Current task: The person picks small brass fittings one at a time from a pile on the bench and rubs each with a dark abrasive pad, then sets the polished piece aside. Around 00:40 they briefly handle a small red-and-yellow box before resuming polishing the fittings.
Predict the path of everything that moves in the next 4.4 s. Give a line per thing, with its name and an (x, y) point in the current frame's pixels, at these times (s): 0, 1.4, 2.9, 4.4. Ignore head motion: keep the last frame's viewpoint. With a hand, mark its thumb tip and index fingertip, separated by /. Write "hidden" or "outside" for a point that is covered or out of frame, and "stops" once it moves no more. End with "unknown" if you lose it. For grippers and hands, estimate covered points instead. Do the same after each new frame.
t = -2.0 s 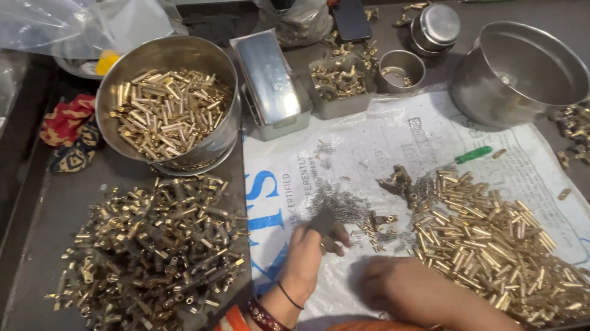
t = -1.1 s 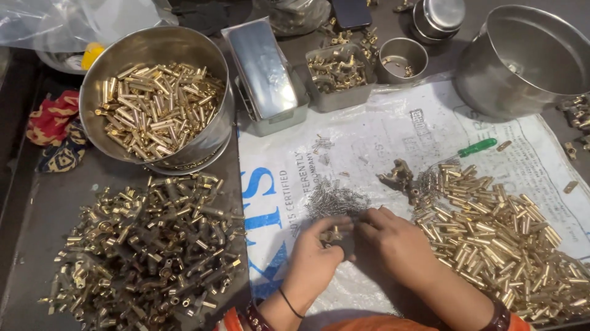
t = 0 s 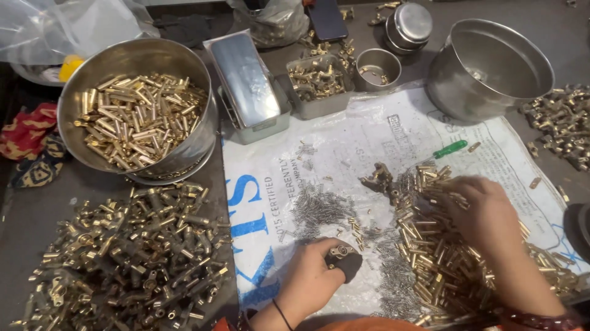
dark abrasive pad: (348, 265) (347, 257) (332, 244) (336, 232)
brass fitting with flange: (338, 253) (336, 278) (330, 270) hidden
brass fitting with flange: (392, 193) (392, 193) (391, 187) (338, 250)
left hand: (350, 265)/(348, 252) (349, 259)/(355, 260) (336, 244)/(344, 262) (331, 268)/(341, 246)
right hand: (435, 199)/(438, 190) (360, 263)/(353, 238) (398, 194)/(398, 186) (341, 247)/(340, 238)

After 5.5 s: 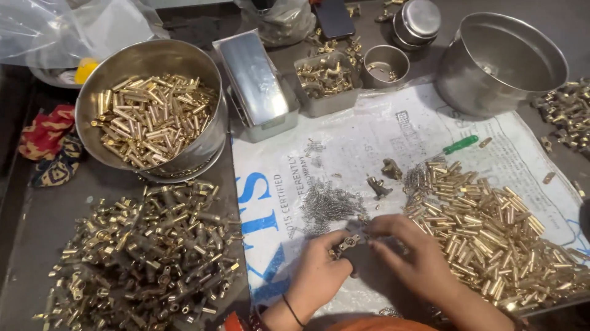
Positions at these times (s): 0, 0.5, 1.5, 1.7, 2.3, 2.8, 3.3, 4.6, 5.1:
brass fitting with flange: (345, 246) (343, 249) hidden hidden (345, 247) (339, 247) (341, 249) (350, 258) (349, 258)
left hand: (349, 260)/(358, 240) (350, 262)/(355, 248) (346, 257)/(358, 253) (352, 257)/(362, 258) (358, 261)/(362, 251) (351, 256)/(355, 247) (350, 262)/(355, 250) (356, 272)/(363, 251) (358, 254)/(367, 265)
right hand: (379, 244)/(376, 225) (531, 211)/(553, 184) (521, 182)/(548, 154) unknown

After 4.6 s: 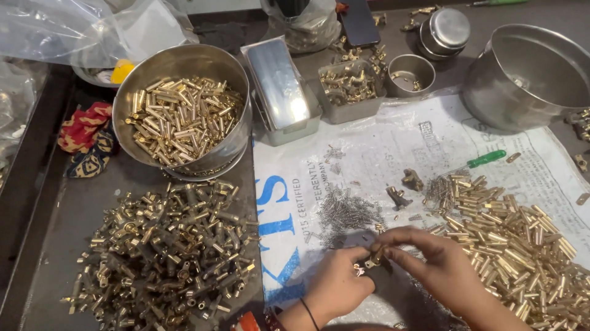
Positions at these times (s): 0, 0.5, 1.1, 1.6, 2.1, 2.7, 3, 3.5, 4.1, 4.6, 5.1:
dark abrasive pad: (376, 274) (369, 258) (356, 249) (346, 236) (353, 244) (369, 260) (368, 261) (369, 263) (373, 271) (378, 271) (379, 275)
brass fitting with flange: (398, 198) (398, 198) (398, 198) (398, 198) (398, 198) (372, 224) (365, 244) (356, 251) (362, 258) (367, 258) (363, 265)
brass fitting with flange: (368, 263) (367, 263) (365, 262) (358, 250) (366, 257) hidden hidden hidden hidden hidden hidden
left hand: (373, 277)/(381, 256) (376, 259)/(385, 270) (364, 246)/(378, 261) (348, 234)/(362, 247) (357, 240)/(373, 249) (369, 259)/(366, 228) (371, 259)/(375, 240) (372, 262)/(371, 243) (371, 269)/(381, 253) (377, 276)/(383, 260) (384, 277)/(388, 271)
right hand: (391, 255)/(382, 240) (395, 257)/(384, 227) (399, 224)/(400, 216) (379, 260)/(377, 246) (388, 240)/(388, 232) (390, 229)/(376, 210) (352, 186)/(351, 179) (380, 251)/(375, 240) (475, 197)/(471, 187) (396, 249)/(387, 238) (389, 263)/(386, 251)

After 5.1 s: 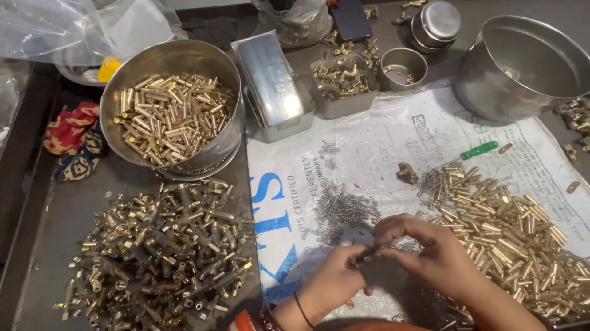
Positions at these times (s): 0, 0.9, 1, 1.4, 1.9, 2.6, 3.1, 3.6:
dark abrasive pad: (374, 270) (339, 230) (336, 235) (345, 239) (377, 276) (357, 253) (361, 254) (370, 264)
brass fitting with flange: (358, 261) (352, 243) (351, 246) (357, 256) hidden hidden hidden hidden
brass fitting with flange: (407, 173) (407, 173) (407, 173) (407, 173) (408, 172) (349, 236) (354, 238) (359, 250)
left hand: (380, 272)/(383, 266) (342, 225)/(361, 244) (340, 228)/(358, 240) (346, 236)/(360, 243) (380, 267)/(384, 251) (362, 247)/(363, 216) (360, 256)/(366, 234) (369, 260)/(366, 235)
right hand: (384, 258)/(381, 246) (377, 229)/(371, 219) (371, 247)/(368, 234) (366, 256)/(367, 242) (414, 184)/(412, 168) (380, 261)/(367, 241) (392, 238)/(382, 219) (385, 243)/(381, 231)

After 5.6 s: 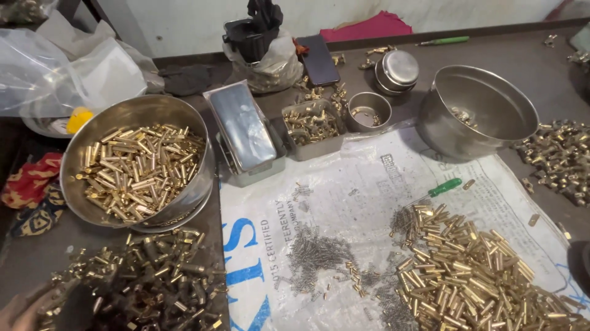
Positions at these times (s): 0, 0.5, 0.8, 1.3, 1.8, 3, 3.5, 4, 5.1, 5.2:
dark abrasive pad: hidden hidden (187, 300) (351, 328) (335, 315) (333, 309) (334, 305) (316, 291) (309, 286) (307, 288)
brass fitting with flange: hidden hidden (172, 291) (342, 310) (330, 299) hidden hidden (320, 312) (316, 311) (315, 312)
left hand: (61, 305)/(57, 284) (94, 317)/(94, 279) (178, 319)/(181, 292) (348, 327)/(360, 301) (336, 318)/(347, 300) (343, 314)/(349, 326) (333, 309)/(346, 316) (322, 289)/(332, 309) (312, 283)/(324, 310) (310, 283)/(323, 305)

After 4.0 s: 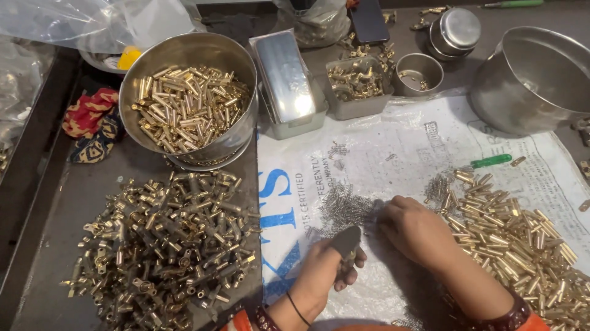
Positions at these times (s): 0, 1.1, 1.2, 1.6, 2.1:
left hand: (352, 240)/(361, 259) (343, 234)/(353, 259) (340, 234)/(352, 255) (346, 247)/(358, 256) (351, 241)/(357, 263)
right hand: (382, 226)/(378, 215) (381, 243)/(376, 229) (371, 256)/(366, 244) (365, 265)/(365, 254) (426, 208)/(425, 203)

